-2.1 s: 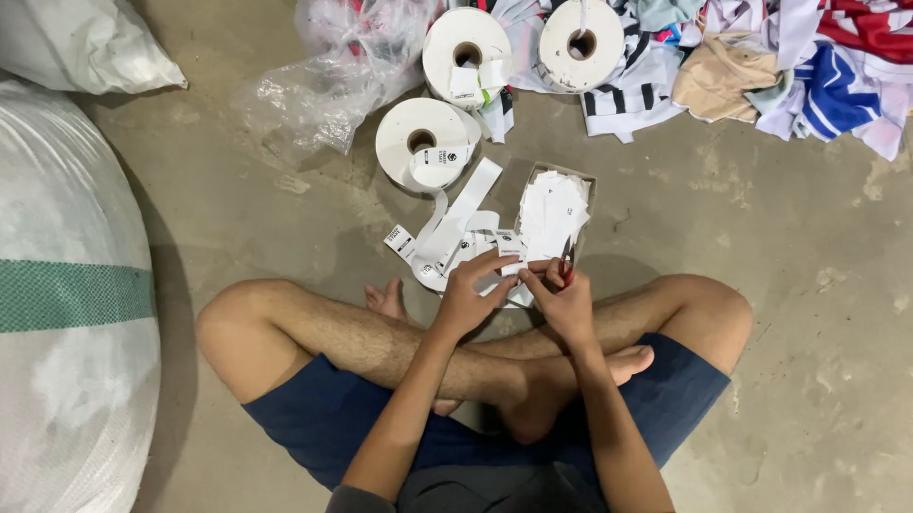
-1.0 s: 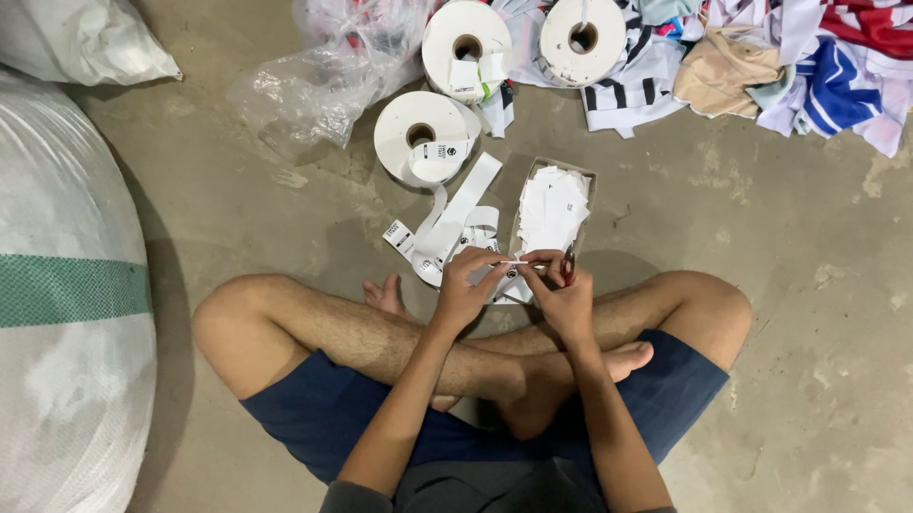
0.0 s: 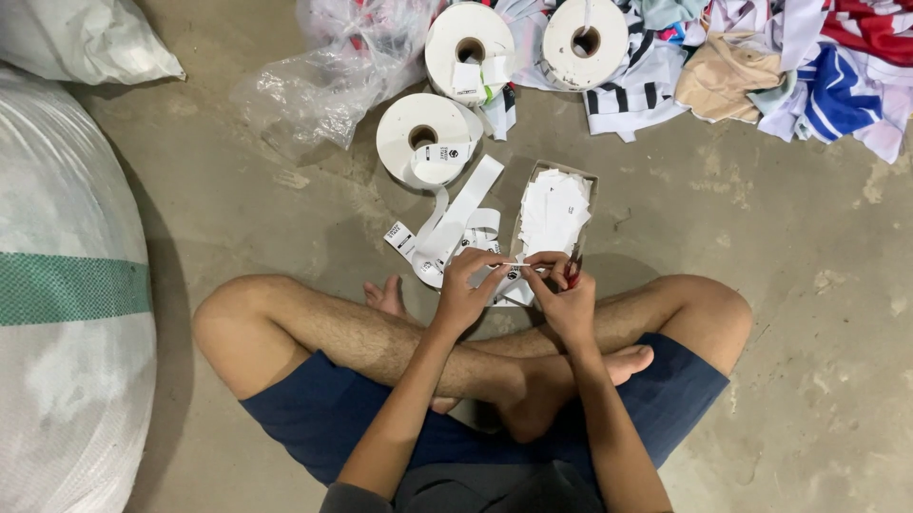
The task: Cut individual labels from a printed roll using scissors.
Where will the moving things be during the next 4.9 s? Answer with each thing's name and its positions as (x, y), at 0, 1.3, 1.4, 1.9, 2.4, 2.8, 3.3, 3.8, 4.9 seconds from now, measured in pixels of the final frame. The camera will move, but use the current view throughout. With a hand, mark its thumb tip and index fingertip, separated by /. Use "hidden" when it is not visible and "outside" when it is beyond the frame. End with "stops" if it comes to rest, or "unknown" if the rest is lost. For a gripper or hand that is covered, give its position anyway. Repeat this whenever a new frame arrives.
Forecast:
red-handled thread snips: (573, 266) (572, 263) (553, 260) (538, 266) (536, 272) (534, 272) (527, 276) (525, 283) (534, 272)
white printed label strip: (506, 275) (503, 270) (490, 264) (483, 262) (494, 272) stops
left hand: (508, 265)/(514, 259) (505, 261)/(507, 258) (486, 254)/(490, 249) (480, 246)/(487, 242) (495, 260)/(498, 255) (497, 262)/(499, 261) (497, 267)/(500, 265) (499, 272)/(508, 263) (494, 267)/(498, 265)
right hand: (520, 269)/(561, 297) (535, 259)/(561, 285) (554, 254)/(545, 293) (528, 272)/(537, 258) (525, 278)/(538, 265) (527, 281)/(538, 266) (524, 284)/(533, 273) (536, 286)/(536, 279) (516, 280)/(531, 256)

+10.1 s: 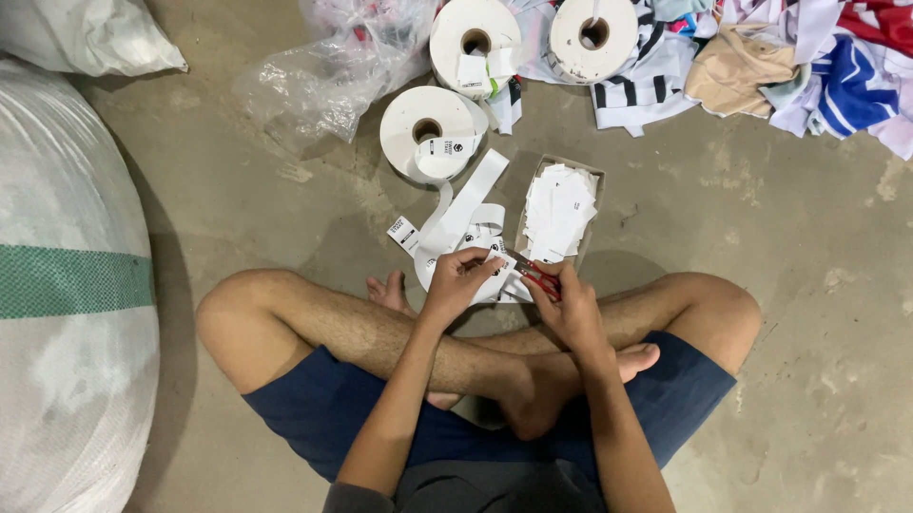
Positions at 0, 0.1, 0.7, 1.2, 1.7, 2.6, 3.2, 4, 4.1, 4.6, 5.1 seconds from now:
left hand: (505, 260)/(502, 258) (503, 258)/(500, 258) (498, 256)/(496, 254) (495, 252)/(493, 252) (495, 253)/(492, 253) (481, 245)/(491, 245) (480, 239)/(495, 250) (496, 262)/(499, 275) (498, 263)/(500, 274) (498, 253)/(507, 266) (502, 274)/(498, 279)

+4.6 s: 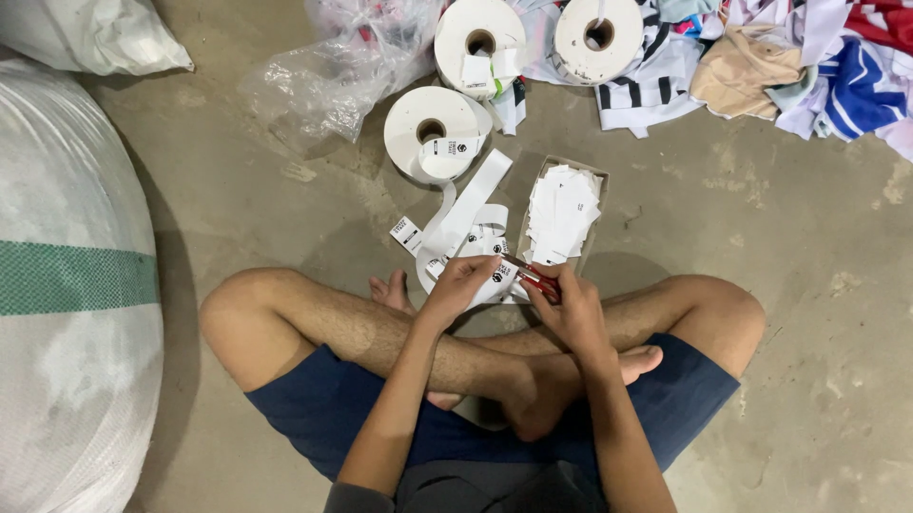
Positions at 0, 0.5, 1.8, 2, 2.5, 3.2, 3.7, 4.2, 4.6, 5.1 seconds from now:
red-handled thread snips: (532, 275) (536, 275) (567, 255) (568, 259) (581, 259) (571, 239) (607, 210) (579, 243) (640, 236) (568, 253)
white printed label strip: (496, 279) (499, 275) (497, 276) (504, 276) (503, 274) (483, 259) (490, 262) (511, 270) (530, 267) (508, 270)
single white printed label: hidden hidden hidden hidden (528, 264) (546, 233) (562, 223) hidden hidden hidden
left hand: (502, 252)/(510, 266) (505, 273)/(502, 279) (502, 266)/(501, 274) (502, 266)/(503, 282) (504, 267)/(505, 286) (487, 245)/(502, 251) (502, 254)/(507, 258) (527, 278)/(530, 293) (528, 278)/(528, 291) (515, 275)/(514, 269)
right hand: (524, 286)/(537, 275) (523, 283)/(540, 271) (569, 259)/(561, 257) (540, 262)/(544, 272) (534, 269)/(546, 268) (563, 254)/(568, 242) (586, 216)/(596, 219) (522, 256)/(545, 266) (593, 226)/(611, 247) (522, 268)/(556, 280)

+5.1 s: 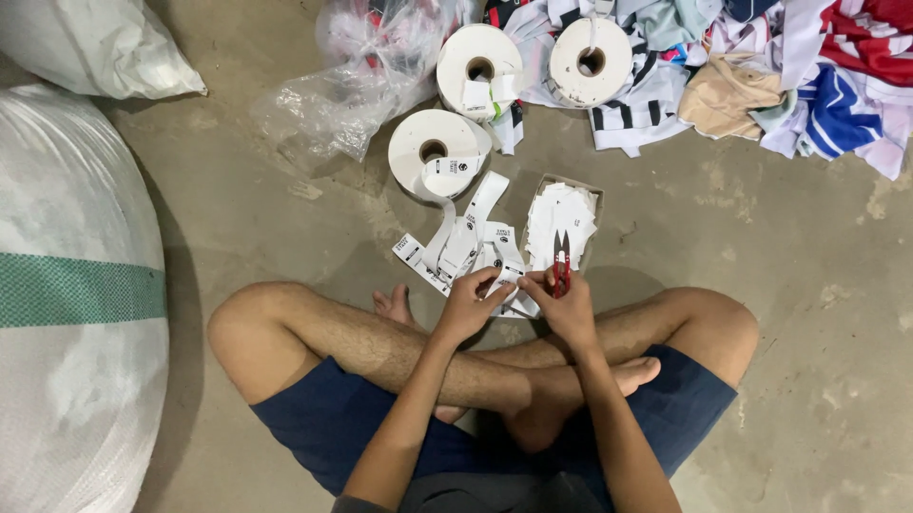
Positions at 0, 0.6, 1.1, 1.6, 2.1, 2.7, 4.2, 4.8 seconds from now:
left hand: (510, 286)/(509, 280) (515, 289)/(519, 265) (509, 289)/(497, 245) (520, 296)/(517, 252) (516, 286)/(519, 270) (514, 282)/(516, 280) (515, 287)/(517, 281) (508, 284)/(511, 276)
right hand: (517, 279)/(550, 291) (517, 280)/(549, 285) (572, 269)/(550, 289) (533, 282)/(556, 285) stops

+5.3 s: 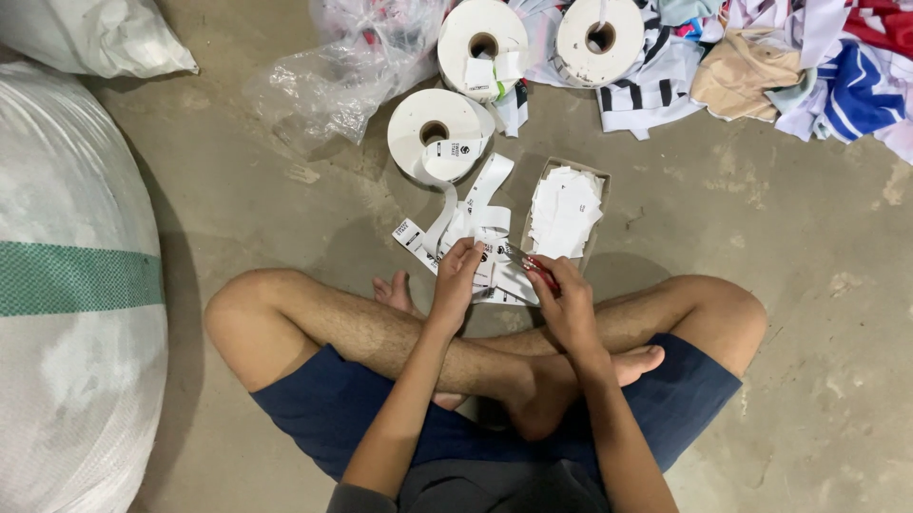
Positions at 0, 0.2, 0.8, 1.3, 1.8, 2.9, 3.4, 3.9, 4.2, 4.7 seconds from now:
left hand: (477, 244)/(483, 245) (474, 244)/(482, 247) (491, 251)/(499, 255) (501, 262)/(505, 258) (502, 262)/(504, 257) (505, 263)/(501, 258) (506, 263)/(506, 254) (504, 267)/(502, 260) stops

